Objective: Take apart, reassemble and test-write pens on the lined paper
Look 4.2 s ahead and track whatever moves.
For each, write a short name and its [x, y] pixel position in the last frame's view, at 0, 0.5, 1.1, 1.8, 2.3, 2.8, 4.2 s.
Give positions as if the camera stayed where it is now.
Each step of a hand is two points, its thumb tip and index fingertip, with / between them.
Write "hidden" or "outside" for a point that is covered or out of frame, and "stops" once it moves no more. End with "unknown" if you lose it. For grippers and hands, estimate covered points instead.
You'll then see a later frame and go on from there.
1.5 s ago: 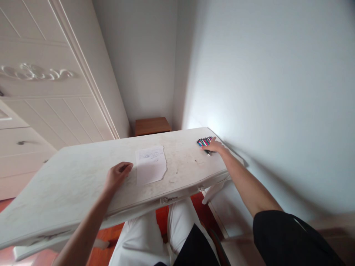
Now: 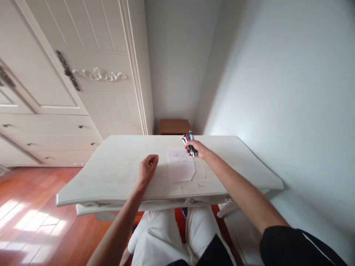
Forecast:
bunch of colored pens: [190, 143] [114, 160] [106, 160] [109, 160] [113, 161] stops
left hand: [158, 158]/[158, 158] [104, 156]/[110, 161] [98, 161]/[101, 158] [101, 161]/[102, 158] [104, 160]/[102, 157] [106, 159]/[103, 155] [106, 160]/[108, 155]
right hand: [185, 146]/[187, 147] [106, 161]/[107, 159] [96, 159]/[101, 157] [105, 159]/[111, 155] unknown

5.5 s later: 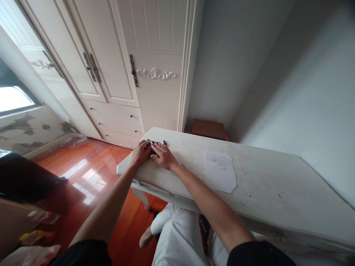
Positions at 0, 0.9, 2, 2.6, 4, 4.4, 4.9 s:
pink pen barrel: hidden [164, 147] [164, 147] [164, 147] [177, 146] [214, 149] [218, 149]
black pen grip section: hidden hidden hidden hidden hidden [214, 160] [223, 161]
left hand: [151, 147]/[149, 142] [199, 163]/[200, 162] [209, 157]/[209, 150] [190, 150]/[192, 147] [175, 148]/[174, 148] [217, 150]/[213, 150] [222, 151]/[218, 148]
right hand: [151, 156]/[151, 147] [247, 157]/[243, 160] [240, 163]/[235, 160] [242, 162]/[239, 161] [241, 163]/[236, 162] stops

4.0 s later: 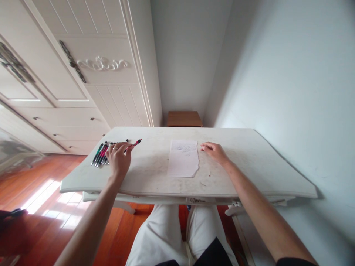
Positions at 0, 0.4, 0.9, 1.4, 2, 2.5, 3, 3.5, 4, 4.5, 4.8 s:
pink pen barrel: [136, 143] [172, 139] [178, 138] [168, 133] [176, 136] stops
black pen grip section: hidden [173, 151] [183, 149] [176, 137] [185, 136] [188, 134] stops
left hand: [132, 146]/[133, 146] [173, 139]/[172, 140] [180, 140]/[179, 137] [172, 133]/[169, 134] [176, 135]/[174, 135] [175, 135]/[172, 133] [176, 136]/[174, 138] [174, 135]/[171, 141] [172, 134]/[168, 143] [176, 136]/[173, 133] [172, 133]/[172, 141]
right hand: [203, 147]/[200, 147] [203, 147]/[199, 147] [201, 146]/[198, 145] [182, 134]/[180, 138] [189, 133]/[188, 141] [193, 131]/[194, 140] stops

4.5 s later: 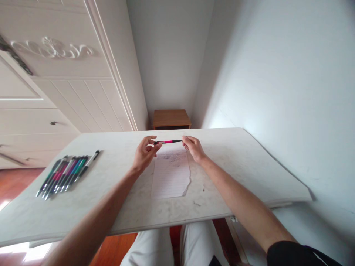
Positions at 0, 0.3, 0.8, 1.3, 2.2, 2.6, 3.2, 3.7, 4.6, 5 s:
left hand: [161, 144]/[157, 140] [156, 141]/[156, 150] [159, 145]/[157, 143] [159, 144]/[156, 144] [159, 145]/[157, 146] [156, 143]/[156, 147] [156, 143]/[155, 152] [157, 145]/[156, 150] [155, 142]/[155, 154] [161, 147]/[157, 144]

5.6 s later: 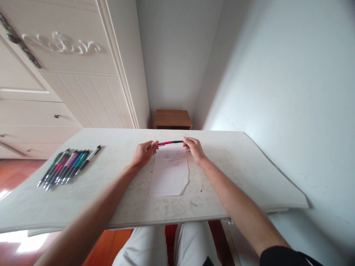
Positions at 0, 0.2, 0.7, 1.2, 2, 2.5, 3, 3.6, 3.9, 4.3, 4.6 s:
pink pen barrel: [165, 143] [164, 143] [161, 143] [159, 146] [155, 148] stops
black pen grip section: [178, 141] [178, 141] [179, 142] [184, 142] [186, 143] [185, 144] [183, 142] [186, 140] [183, 143] [181, 145] [180, 147]
thin ink refill: hidden hidden [170, 143] [173, 145] [174, 146] [173, 146] [173, 144] [167, 142] [165, 143] stops
left hand: [158, 142]/[157, 151] [157, 141]/[155, 151] [155, 142]/[155, 145] [152, 143]/[154, 143] [148, 145]/[151, 146] [160, 148]/[161, 145] [168, 146]/[170, 146] [160, 141]/[162, 143] [157, 140]/[161, 143] stops
right hand: [183, 138]/[184, 147] [184, 138]/[185, 146] [185, 138]/[187, 147] [190, 139]/[192, 147] [191, 139]/[193, 147] [190, 139]/[192, 147] [188, 138]/[190, 147] [192, 136]/[193, 144] [188, 140]/[190, 147] [186, 145]/[185, 147] [185, 147]/[184, 146]

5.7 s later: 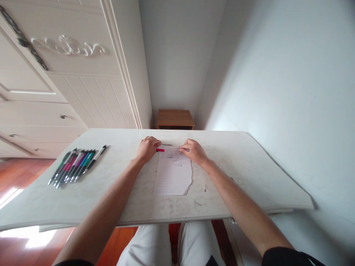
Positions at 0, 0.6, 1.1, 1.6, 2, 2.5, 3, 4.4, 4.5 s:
black pen grip section: hidden [184, 147] [184, 143] [178, 144] [178, 142] [176, 144] [175, 144] [178, 143] [178, 143]
left hand: [159, 142]/[162, 145] [159, 141]/[162, 143] [164, 142]/[166, 143] [173, 146]/[174, 143] [172, 143]/[173, 145] [168, 143]/[168, 149] [169, 142]/[168, 150] [171, 144]/[172, 146] [171, 144]/[172, 146]
right hand: [180, 150]/[178, 150] [192, 141]/[191, 144] [190, 144]/[189, 146] [184, 142]/[185, 147] [185, 139]/[187, 148] [183, 141]/[185, 148] [182, 141]/[185, 149] [185, 139]/[190, 151] [185, 139]/[189, 151]

